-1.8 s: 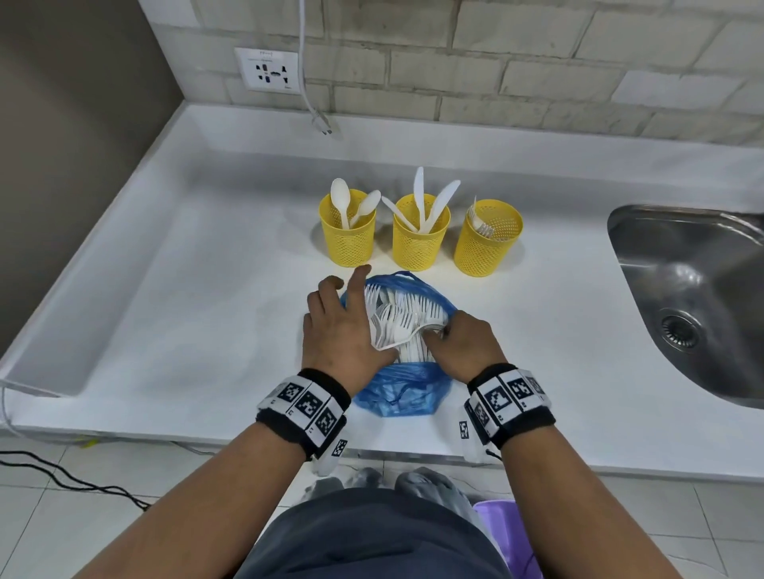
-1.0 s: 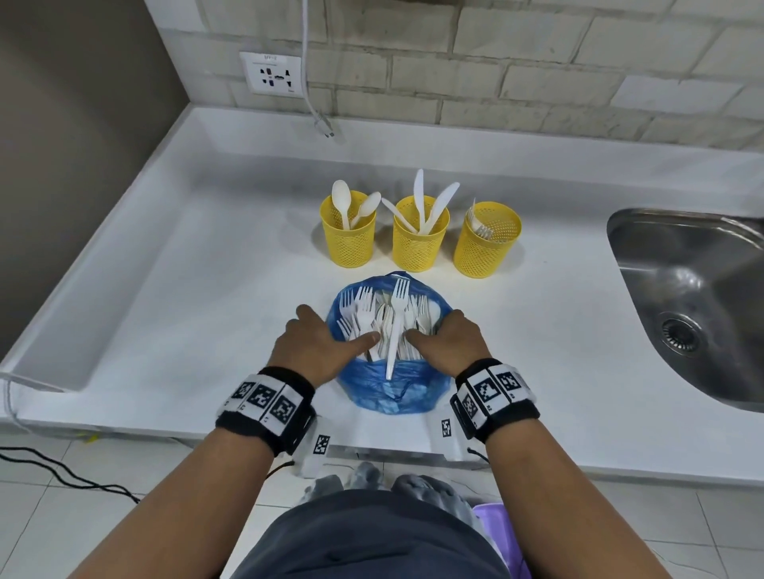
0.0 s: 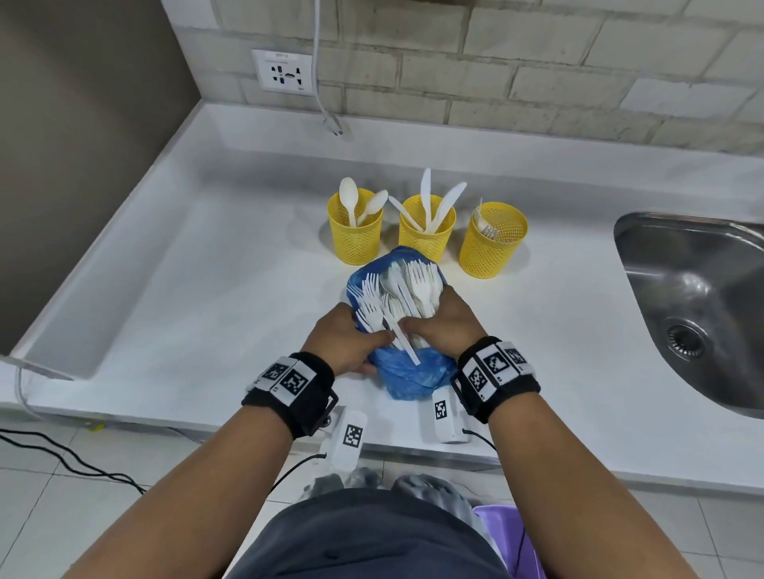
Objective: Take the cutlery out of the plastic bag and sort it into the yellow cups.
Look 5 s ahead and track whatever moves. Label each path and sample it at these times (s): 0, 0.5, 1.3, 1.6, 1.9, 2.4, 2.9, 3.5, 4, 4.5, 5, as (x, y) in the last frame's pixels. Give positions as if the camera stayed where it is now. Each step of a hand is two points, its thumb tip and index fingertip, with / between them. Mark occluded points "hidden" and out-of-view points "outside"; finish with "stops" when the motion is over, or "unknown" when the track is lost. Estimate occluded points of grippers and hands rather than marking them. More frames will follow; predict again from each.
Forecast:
bunch of mixed white plastic cutlery: (423, 301) (427, 302) (442, 291) (443, 284) (446, 278) (452, 281) (462, 260) (437, 245) (446, 257) (416, 249) (406, 263)
left hand: (392, 334)/(375, 321) (393, 342)/(365, 313) (390, 342)/(365, 311) (393, 337)/(362, 307) (403, 311)/(345, 267) (355, 318)/(332, 302) (378, 299)/(351, 287) (405, 325)/(397, 248) (406, 294)/(397, 290) (419, 315)/(438, 267) (426, 297)/(425, 292)
right hand: (400, 324)/(419, 302) (410, 327)/(410, 314) (413, 304)/(422, 315) (415, 282)/(423, 277) (418, 279)/(424, 271) (424, 280)/(430, 275) (434, 259)/(440, 252) (413, 228)/(411, 221) (422, 238)/(424, 238) (379, 250)/(383, 230) (429, 174)/(435, 139)

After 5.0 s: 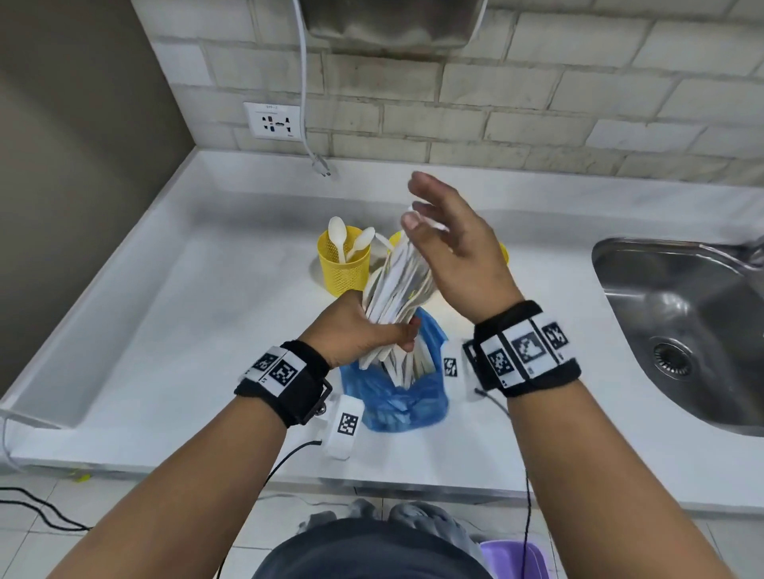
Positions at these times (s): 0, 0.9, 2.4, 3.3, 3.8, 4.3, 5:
bunch of mixed white plastic cutlery: (393, 298) (364, 272) (401, 258) (394, 238) (390, 226) (400, 221) (408, 227)
bunch of white plastic forks: hidden hidden hidden (444, 214) (510, 184) (475, 199) (462, 197)
left hand: (413, 330)/(413, 325) (395, 289)/(397, 267) (438, 272)/(432, 241) (434, 249)/(423, 228) (424, 238)/(419, 233) (424, 237)/(416, 220) (450, 247)/(441, 218)
right hand: (409, 218)/(413, 185) (411, 270)/(404, 250) (446, 236)/(448, 238) (450, 216)/(432, 218) (509, 185)/(471, 183) (435, 218)/(436, 207) (446, 198)/(423, 222)

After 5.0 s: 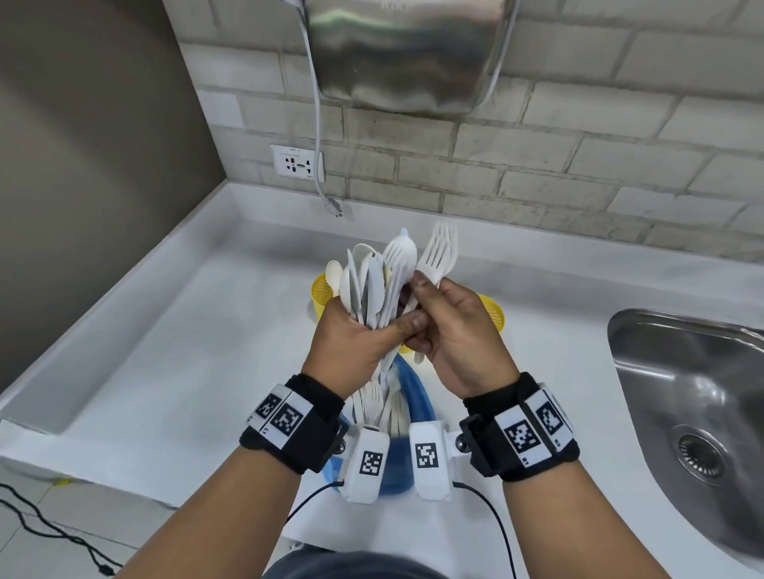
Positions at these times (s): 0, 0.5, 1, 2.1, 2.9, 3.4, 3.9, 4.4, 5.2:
bunch of white plastic forks: (433, 269) (509, 232) (454, 290) (522, 238) (469, 238) (479, 233) (530, 245) (535, 255) (444, 236)
left hand: (417, 317)/(411, 287) (408, 309)/(398, 296) (412, 327)/(408, 301) (406, 323)/(397, 334) (414, 317)/(401, 332) (414, 326)/(405, 334) (410, 317)/(403, 334) (413, 310)/(417, 322) (412, 306)/(424, 331)
right hand: (412, 270)/(395, 287) (454, 250)/(442, 241) (442, 297)/(424, 282) (495, 220)/(480, 248) (417, 262)/(415, 251) (428, 267)/(440, 275) (497, 238)/(486, 237) (530, 232)/(523, 237) (406, 267)/(412, 250)

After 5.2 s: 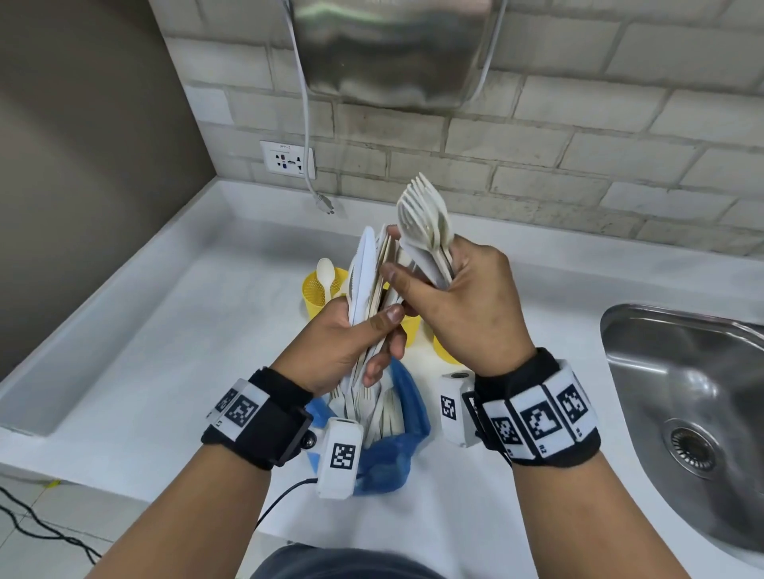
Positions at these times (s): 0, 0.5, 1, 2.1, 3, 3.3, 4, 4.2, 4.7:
bunch of mixed white plastic cutlery: (369, 298) (381, 284) (386, 292) (338, 272) (304, 289) (336, 292) (350, 302) (350, 308) (340, 302)
bunch of white plastic forks: (430, 233) (476, 247) (495, 222) (501, 264) (558, 256) (500, 284) hidden hidden hidden
bunch of white plastic knives: hidden hidden hidden hidden hidden hidden (401, 263) (402, 267) (394, 290)
left hand: (399, 305)/(410, 329) (419, 321)/(398, 320) (413, 322)/(411, 329) (372, 285)/(389, 278) (334, 301)/(346, 295) (364, 308)/(373, 302) (384, 320)/(382, 292) (382, 331)/(377, 316) (370, 323)/(381, 319)
right hand: (392, 265)/(398, 247) (464, 231)/(437, 245) (463, 225)/(439, 244) (483, 241)/(461, 283) (534, 238)/(520, 265) (471, 280)/(483, 306) (387, 296)/(381, 272) (389, 302)/(394, 281) (395, 281)/(396, 286)

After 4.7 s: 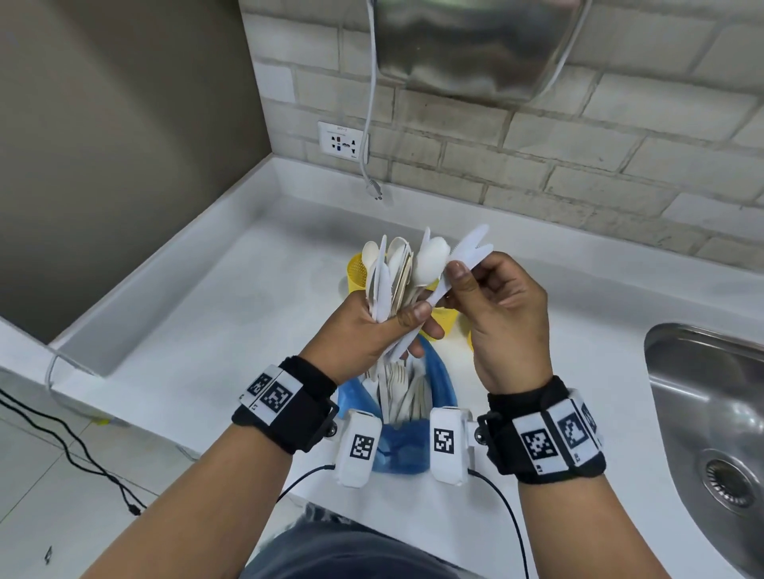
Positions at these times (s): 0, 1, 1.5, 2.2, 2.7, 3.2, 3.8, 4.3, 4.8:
bunch of mixed white plastic cutlery: (396, 281) (321, 260) (328, 252) (318, 246) (297, 242) (304, 257) (338, 269) (345, 274) (341, 263)
bunch of white plastic knives: (451, 275) (394, 226) (422, 211) (462, 194) (390, 185) (332, 219) (395, 201) (418, 211) (468, 228)
left hand: (425, 304)/(433, 302) (338, 264)/(374, 291) (347, 267)/(355, 292) (334, 261)/(351, 273) (327, 256)/(334, 281) (336, 268)/(344, 290) (364, 299)/(364, 316) (367, 301)/(378, 319) (356, 288)/(374, 307)
right hand: (453, 266)/(453, 271) (369, 221)/(362, 234) (398, 206)/(390, 209) (473, 178)/(446, 183) (323, 204)/(344, 219) (320, 229)/(320, 208) (370, 229)/(390, 238) (377, 231)/(394, 225) (493, 193)/(478, 197)

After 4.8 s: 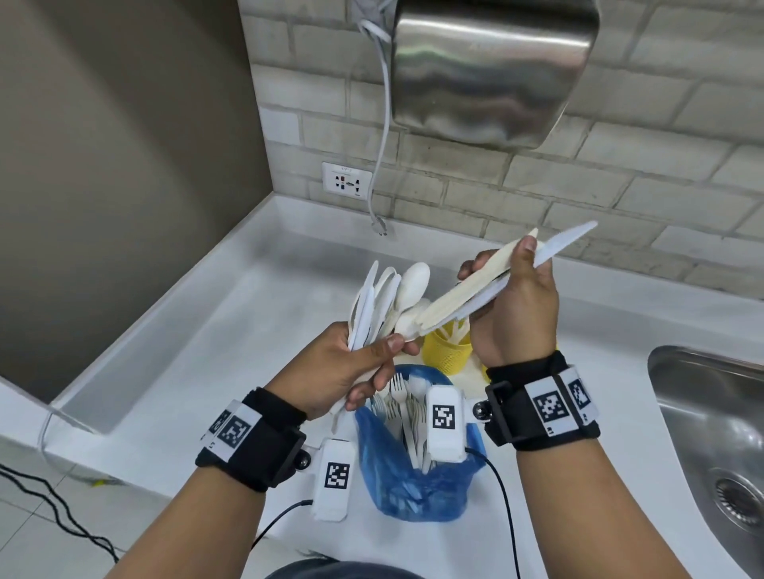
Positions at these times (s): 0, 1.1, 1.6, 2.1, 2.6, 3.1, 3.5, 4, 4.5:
bunch of mixed white plastic cutlery: (378, 310) (357, 293) (357, 292) (355, 287) (354, 293) (355, 285) (356, 287) (354, 282) (360, 305)
bunch of white plastic knives: (501, 272) (489, 243) (400, 262) (411, 255) (389, 269) (416, 256) (470, 244) (538, 230) (405, 257)
left hand: (396, 335)/(413, 353) (382, 304)/(399, 326) (380, 306)/(377, 332) (386, 308)/(379, 332) (376, 315)/(394, 320) (371, 305)/(375, 327) (369, 304)/(363, 333) (370, 306)/(355, 331) (379, 322)/(381, 321)
right hand: (525, 239)/(509, 243) (438, 238)/(433, 293) (374, 295)/(377, 300) (382, 285)/(376, 295) (364, 300)/(375, 324) (387, 278)/(395, 305) (440, 242)/(434, 247) (495, 218)/(487, 239) (372, 301)/(368, 255)

